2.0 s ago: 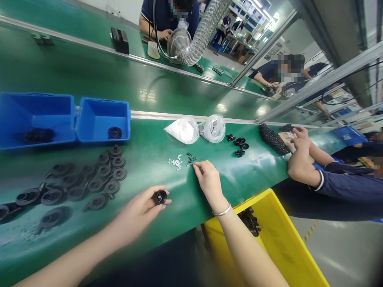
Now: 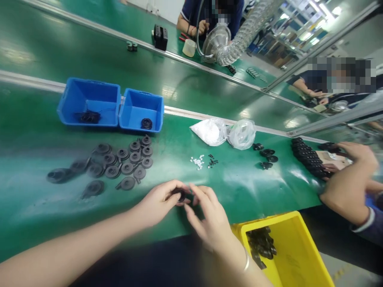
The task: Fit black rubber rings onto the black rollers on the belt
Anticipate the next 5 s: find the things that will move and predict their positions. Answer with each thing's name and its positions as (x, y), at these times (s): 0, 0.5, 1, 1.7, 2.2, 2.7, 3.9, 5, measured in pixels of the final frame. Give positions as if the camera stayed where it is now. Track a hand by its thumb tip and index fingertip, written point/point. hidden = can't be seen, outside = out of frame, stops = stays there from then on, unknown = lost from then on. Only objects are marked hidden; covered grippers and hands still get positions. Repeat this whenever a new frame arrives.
black plastic roller: (181, 196) (236, 171) (276, 167) stops
black plastic roller: (147, 162) hidden hidden hidden (171, 175) (181, 193) (183, 195) (180, 195)
left hand: (183, 197)/(189, 192) (170, 181)/(167, 167) unknown
right hand: (190, 206)/(188, 185) (236, 172)/(239, 171) (218, 170)/(216, 171) (212, 170)/(211, 172) (214, 171)/(213, 174) (189, 195)/(185, 196) (215, 169)/(213, 171) (186, 209)/(179, 193)

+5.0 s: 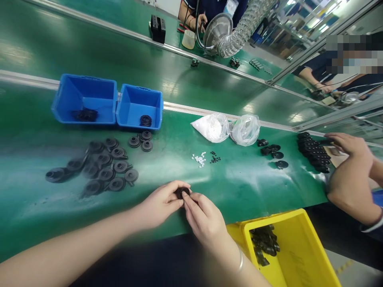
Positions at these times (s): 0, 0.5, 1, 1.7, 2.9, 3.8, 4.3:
black plastic roller: (183, 193) (181, 193) (218, 175) (291, 168) stops
black plastic roller: (147, 145) (147, 145) (147, 145) hidden (178, 192) stops
left hand: (188, 203)/(193, 189) (189, 198)/(193, 192) (179, 181)/(181, 160) (163, 168)/(166, 164) (182, 184)/(185, 189) (186, 196)/(188, 194) (183, 197)/(188, 193)
right hand: (189, 207)/(182, 192) (198, 208)/(194, 190) (218, 181)/(221, 172) (212, 172)/(210, 173) (203, 168)/(201, 170) (197, 180)/(198, 183) (201, 183)/(199, 185)

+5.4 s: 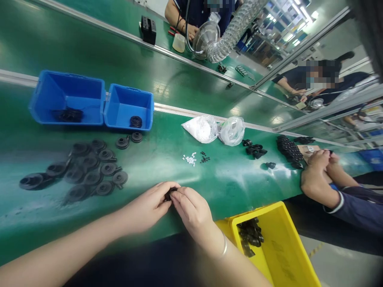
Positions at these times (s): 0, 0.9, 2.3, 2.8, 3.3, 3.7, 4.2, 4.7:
black plastic roller: (170, 195) (171, 193) (173, 189) (174, 191) (172, 190) (172, 199) (236, 168) (277, 166)
left hand: (171, 203)/(181, 190) (181, 202)/(183, 190) (174, 200)/(180, 188) (174, 200)/(180, 189) (175, 201)/(180, 189) (175, 201)/(183, 194) (154, 155)/(151, 140) unknown
right hand: (176, 200)/(168, 196) (208, 167)/(207, 170) (176, 207)/(169, 190) (175, 209)/(170, 190) (178, 208)/(172, 190) (174, 211)/(170, 193) (240, 171)/(244, 167) (207, 169)/(205, 170)

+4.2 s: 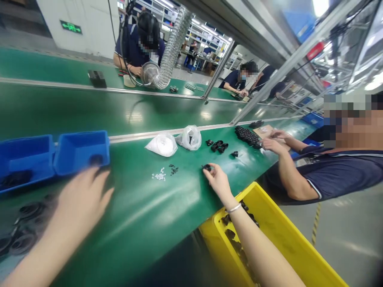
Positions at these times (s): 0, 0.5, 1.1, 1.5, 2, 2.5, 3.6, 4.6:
black plastic roller: (207, 167) (236, 153) stops
black plastic roller: hidden hidden (130, 198) (145, 222) (139, 215) stops
right hand: (204, 170)/(208, 165) (175, 180)/(174, 181) (166, 181)/(166, 184) (166, 184)/(164, 185) (150, 210)/(148, 215) (144, 212)/(140, 218) (170, 177)/(169, 180) (150, 227)/(135, 216)

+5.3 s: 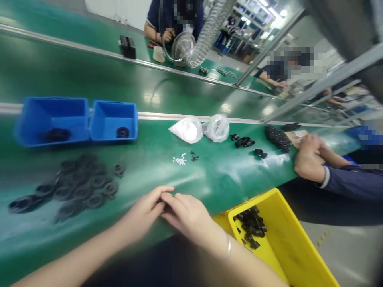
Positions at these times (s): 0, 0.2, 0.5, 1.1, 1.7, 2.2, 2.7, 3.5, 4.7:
black plastic roller: (166, 204) (201, 183) (243, 159) (267, 157) stops
black plastic roller: (119, 170) (119, 170) (128, 175) (144, 185) (161, 196) (160, 196) (160, 196) stops
left hand: (168, 202)/(174, 191) (170, 203)/(174, 185) (131, 170)/(132, 160) (158, 192)/(168, 186) (164, 185)/(169, 192) (169, 201)/(167, 194) (167, 204)/(167, 192) (162, 205)/(169, 191) (168, 199)/(170, 190)
right hand: (165, 215)/(160, 196) (172, 209)/(170, 192) (245, 157)/(249, 154) (190, 163)/(188, 163) (189, 163)/(188, 166) (192, 165)/(192, 168) (192, 164)/(193, 168) (167, 202)/(158, 199) (170, 190)/(168, 192)

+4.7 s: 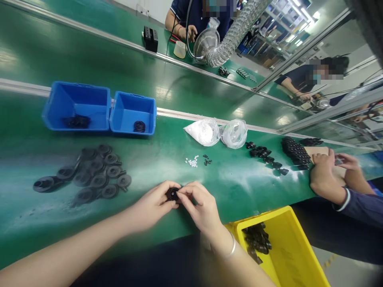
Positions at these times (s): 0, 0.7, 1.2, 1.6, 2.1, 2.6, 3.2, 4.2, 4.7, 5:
black plastic roller: (173, 194) (171, 193) (172, 194) (172, 194) (171, 190) (171, 191) (172, 192) (175, 206) (251, 172) (260, 173)
left hand: (180, 202)/(183, 192) (179, 203)/(182, 192) (177, 205)/(180, 191) (177, 204)/(180, 191) (175, 200)/(179, 187) (175, 202)/(179, 188) (175, 202)/(180, 188) (174, 205)/(183, 196) (144, 187)/(144, 176) unknown
right hand: (183, 193)/(181, 194) (178, 194)/(174, 197) (179, 201)/(172, 196) (178, 201)/(171, 195) (179, 206)/(171, 188) (180, 207)/(171, 190) (179, 210)/(170, 192) (175, 212)/(171, 196) (249, 171)/(251, 170) (256, 172)/(262, 166)

